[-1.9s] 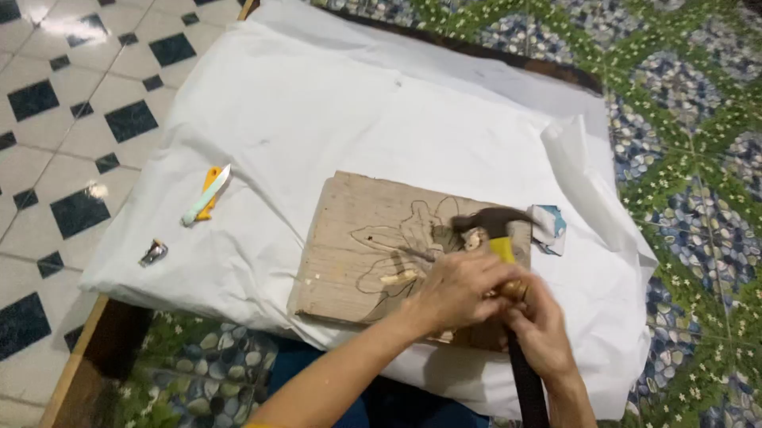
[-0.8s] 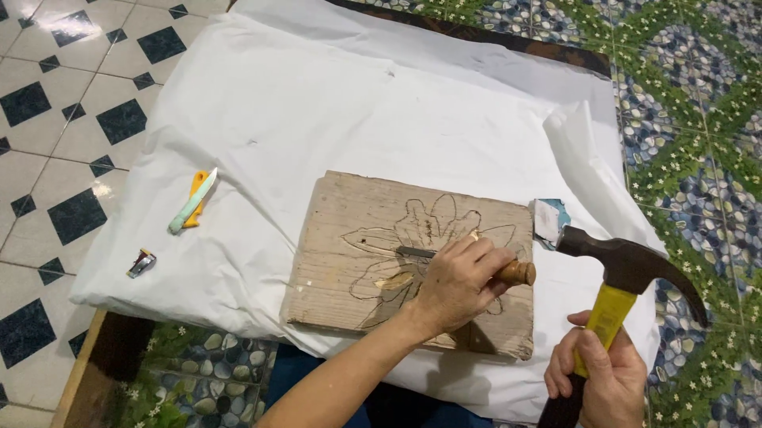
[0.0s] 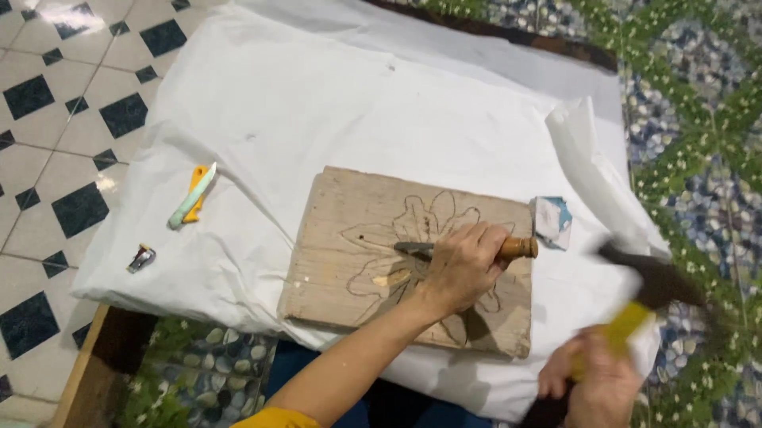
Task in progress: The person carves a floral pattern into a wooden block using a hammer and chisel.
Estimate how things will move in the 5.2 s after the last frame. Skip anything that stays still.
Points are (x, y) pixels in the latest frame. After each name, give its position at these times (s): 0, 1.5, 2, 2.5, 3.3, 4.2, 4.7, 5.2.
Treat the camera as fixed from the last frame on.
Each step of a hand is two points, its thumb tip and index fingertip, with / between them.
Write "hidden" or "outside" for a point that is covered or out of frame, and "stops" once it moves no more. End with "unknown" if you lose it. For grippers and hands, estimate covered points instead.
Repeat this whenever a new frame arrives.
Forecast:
claw hammer with yellow and black handle: (624, 326) (570, 312) (556, 306) (598, 309) (568, 315) (588, 327) (574, 324) (576, 317)
chisel with wooden handle: (467, 248) (468, 265) (465, 270) (473, 267) (472, 269) (467, 261) (461, 259) (454, 257)
left hand: (500, 252)/(502, 238) (501, 260)/(500, 265) (493, 272)/(500, 275) (525, 271)/(511, 263) (509, 276)/(502, 270) (494, 266)/(498, 255) (488, 266)/(493, 254) (480, 264)/(488, 245)
right hand: (591, 329)/(566, 371) (551, 319)/(545, 330) (537, 317)/(540, 333) (576, 322)/(568, 326) (554, 334)/(541, 334) (570, 344)/(558, 350) (554, 334)/(546, 344) (552, 330)/(551, 355)

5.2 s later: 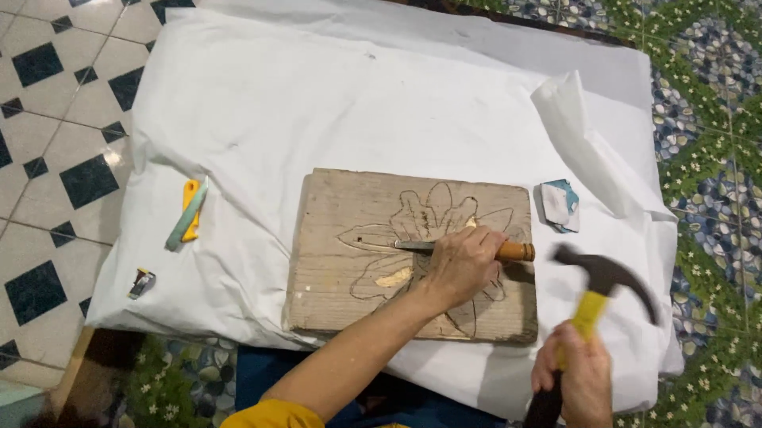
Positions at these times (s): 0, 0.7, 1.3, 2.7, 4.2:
claw hammer with yellow and black handle: (587, 314) (574, 305) (554, 284) (613, 318) (624, 338)
chisel with wooden handle: (466, 248) (455, 245) (340, 209) (463, 272) (470, 258)
wooden block with carved flower: (413, 254) (413, 254) (409, 263) (390, 261) (390, 261)
left hand: (491, 256)/(501, 238) (486, 241)/(490, 235) (384, 182)/(402, 165) (505, 297)/(508, 272) (510, 276)/(500, 255)
right hand: (561, 325)/(559, 350) (557, 314)/(548, 330) (529, 291)/(533, 280) (594, 326)/(582, 319) (595, 340)/(592, 344)

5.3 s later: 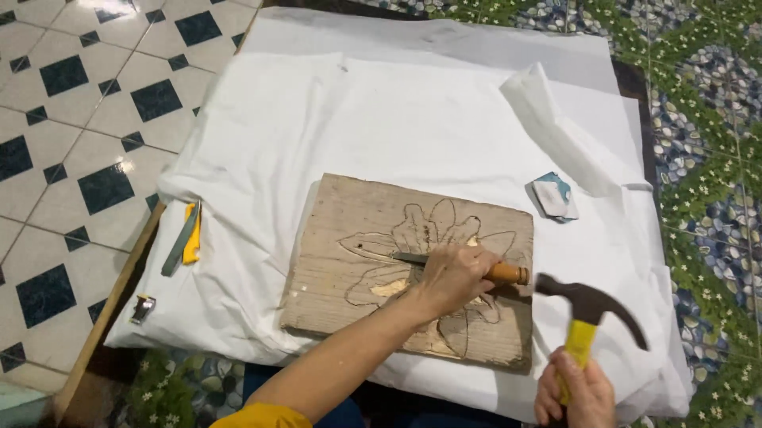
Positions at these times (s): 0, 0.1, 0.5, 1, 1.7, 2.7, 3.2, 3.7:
claw hammer with yellow and black handle: (579, 342) (608, 344) (559, 342) (569, 333) (564, 322) (553, 306) (552, 291) (564, 302)
chisel with wooden handle: (460, 266) (462, 268) (451, 264) (455, 265) (445, 255) (433, 248) stops
left hand: (495, 276)/(492, 262) (496, 282)/(495, 264) (484, 278)/(484, 263) (493, 275)/(489, 267) (489, 259)/(477, 251) (478, 260)/(461, 247) (478, 256)/(468, 239) (464, 232)/(449, 248)
right hand: (561, 354)/(554, 360) (584, 342)/(580, 358) (540, 352)/(539, 369) (550, 342)/(543, 352) (545, 335)/(536, 344) (532, 314)/(536, 331) (532, 295)/(528, 298) (544, 310)/(541, 330)

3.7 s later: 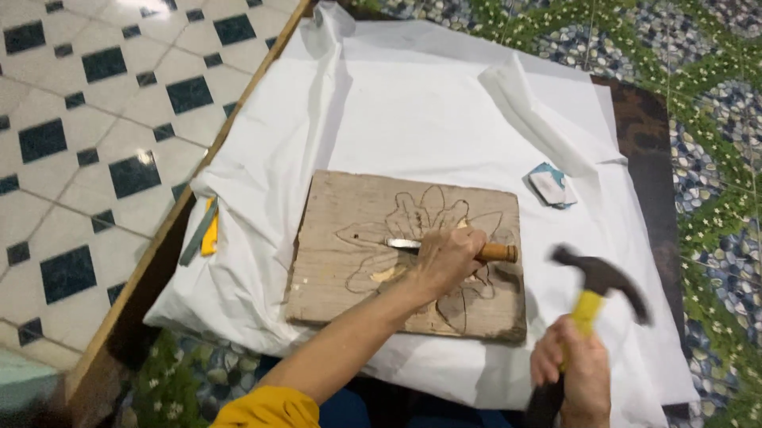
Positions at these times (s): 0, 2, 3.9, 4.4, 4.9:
claw hammer with yellow and black handle: (583, 314) (523, 287) hidden (518, 281) (524, 290)
right hand: (563, 320)/(559, 341) (504, 295)/(510, 307) unknown

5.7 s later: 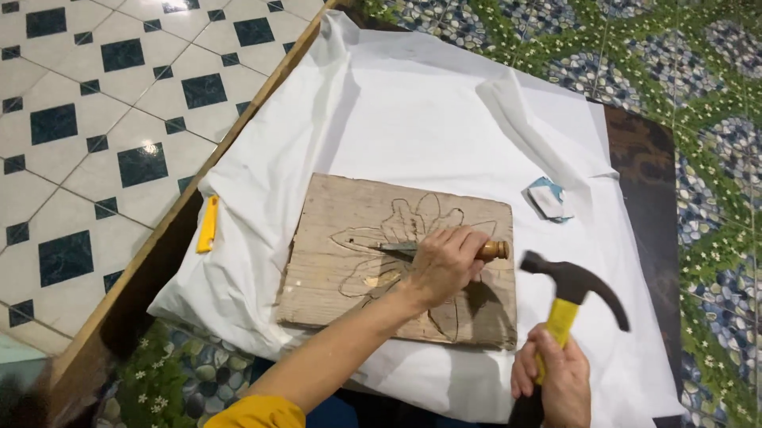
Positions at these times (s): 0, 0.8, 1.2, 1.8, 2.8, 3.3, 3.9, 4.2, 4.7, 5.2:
claw hammer with yellow and black handle: (558, 323) (584, 314) (543, 301) (590, 342) (623, 362) (673, 378) (668, 380) (678, 391) (636, 379) (648, 389)
chisel with wooden handle: (443, 248) (416, 243) (294, 232) (348, 242) (384, 218) (538, 299) (526, 277) (522, 273) (518, 271) (525, 277)
wooden block with carved flower: (400, 259) (400, 259) (404, 265) (454, 285) (491, 277) (488, 262) stops
left hand: (482, 256)/(484, 237) (457, 233)/(456, 224) (320, 230)/(297, 217) (370, 240)/(355, 231) (407, 223)/(393, 211) (583, 339)/(581, 317) (572, 305)/(571, 286) (566, 303)/(571, 283) (555, 295)/(559, 278) (565, 297)/(575, 281)
right hand: (545, 329)/(532, 336) (546, 320)/(558, 313) (513, 301)/(519, 296) (565, 343)/(566, 326) (595, 351)/(603, 342) (642, 369)/(639, 373) (647, 375)/(627, 375) (657, 386)/(630, 384) (616, 378)/(597, 382) (627, 379)/(610, 387)

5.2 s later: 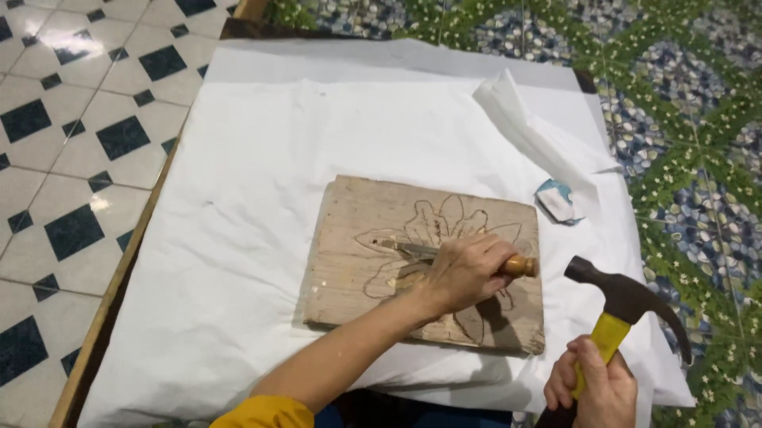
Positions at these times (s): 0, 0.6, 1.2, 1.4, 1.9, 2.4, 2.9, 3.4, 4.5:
claw hammer with yellow and black handle: (606, 338) (596, 328) (571, 324) (565, 324) (554, 320) (572, 322) (570, 321) (567, 316) (612, 304)
chisel with wooden handle: (467, 258) (467, 255) (459, 252) (455, 251) (447, 248) (464, 252) (461, 242) (462, 243) (466, 240)
left hand: (510, 267)/(515, 250) (503, 272)/(503, 252) (493, 265)/(492, 243) (490, 265)/(490, 244) (481, 261)/(483, 239) (503, 252)/(494, 254) (498, 244)/(493, 238) stops
right hand: (585, 332)/(573, 344) (575, 331)/(562, 341) (554, 327)/(550, 345) (548, 326)/(547, 346) (538, 325)/(540, 344) (553, 325)/(545, 342) (550, 326)/(545, 340) (551, 317)/(546, 335) (575, 304)/(576, 327)

